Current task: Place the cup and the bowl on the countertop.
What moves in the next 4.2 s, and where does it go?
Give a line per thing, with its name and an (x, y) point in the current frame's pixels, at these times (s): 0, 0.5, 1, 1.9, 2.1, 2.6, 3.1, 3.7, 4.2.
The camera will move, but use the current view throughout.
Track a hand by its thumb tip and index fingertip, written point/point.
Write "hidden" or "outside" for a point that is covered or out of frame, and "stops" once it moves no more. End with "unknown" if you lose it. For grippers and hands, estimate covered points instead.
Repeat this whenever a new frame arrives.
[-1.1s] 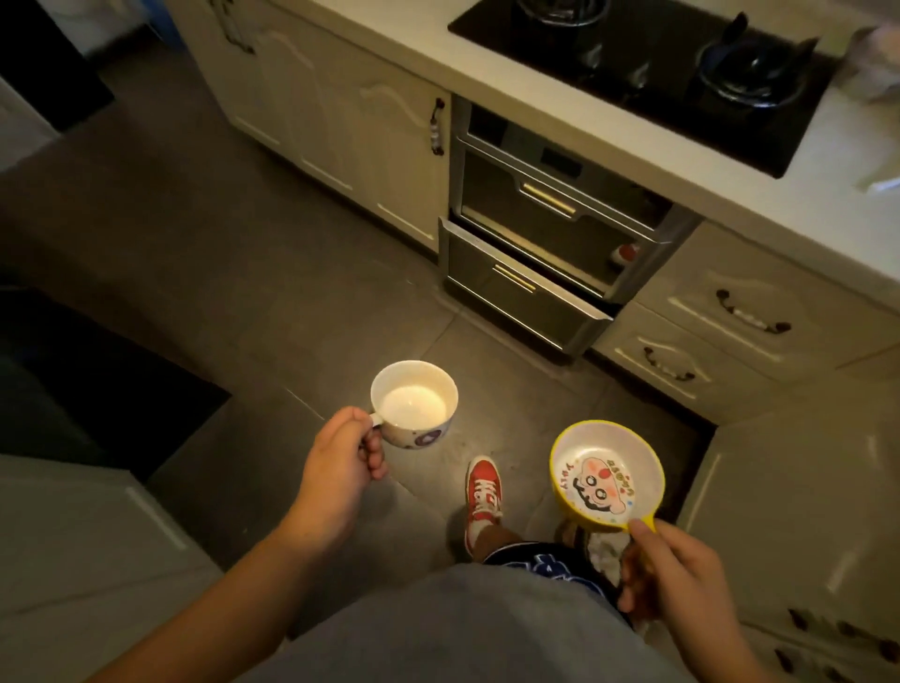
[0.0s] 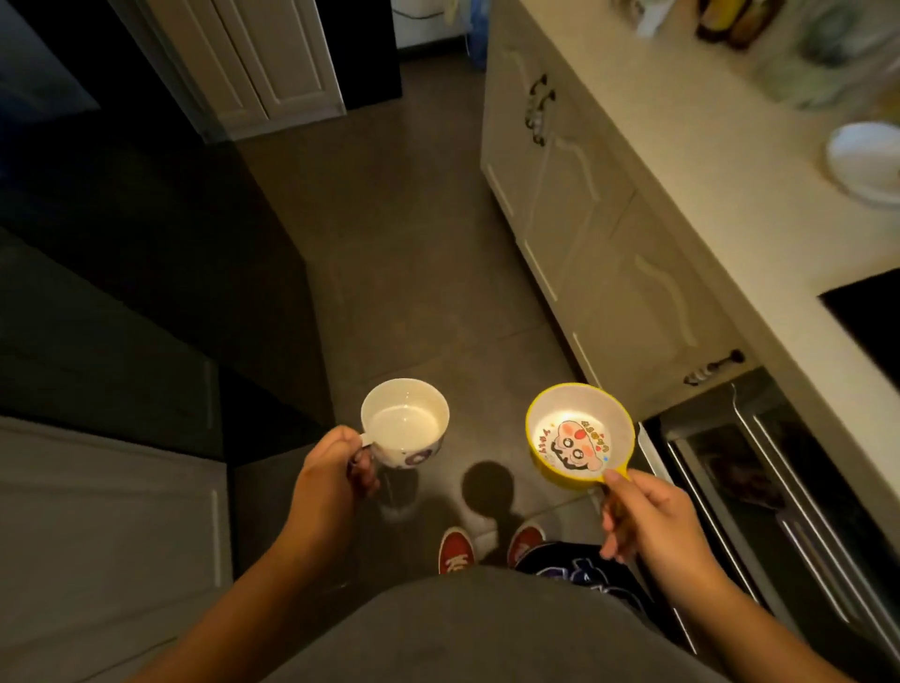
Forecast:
white cup with handle and purple print: (405, 421) (471, 237) (394, 168) (452, 3) outside outside outside outside (576, 3)
yellow cartoon bowl with handle: (579, 434) (599, 274) (491, 130) (530, 31) outside outside outside outside outside
left hand: (360, 444)/(367, 466) (433, 243)/(448, 251) (364, 170)/(372, 177) outside outside outside outside outside outside
right hand: (606, 472)/(603, 507) (620, 296)/(625, 327) (512, 144)/(515, 159) (540, 42)/(533, 54) (553, 6)/(545, 13) outside outside outside/(573, 11) (599, 1)/(578, 8)

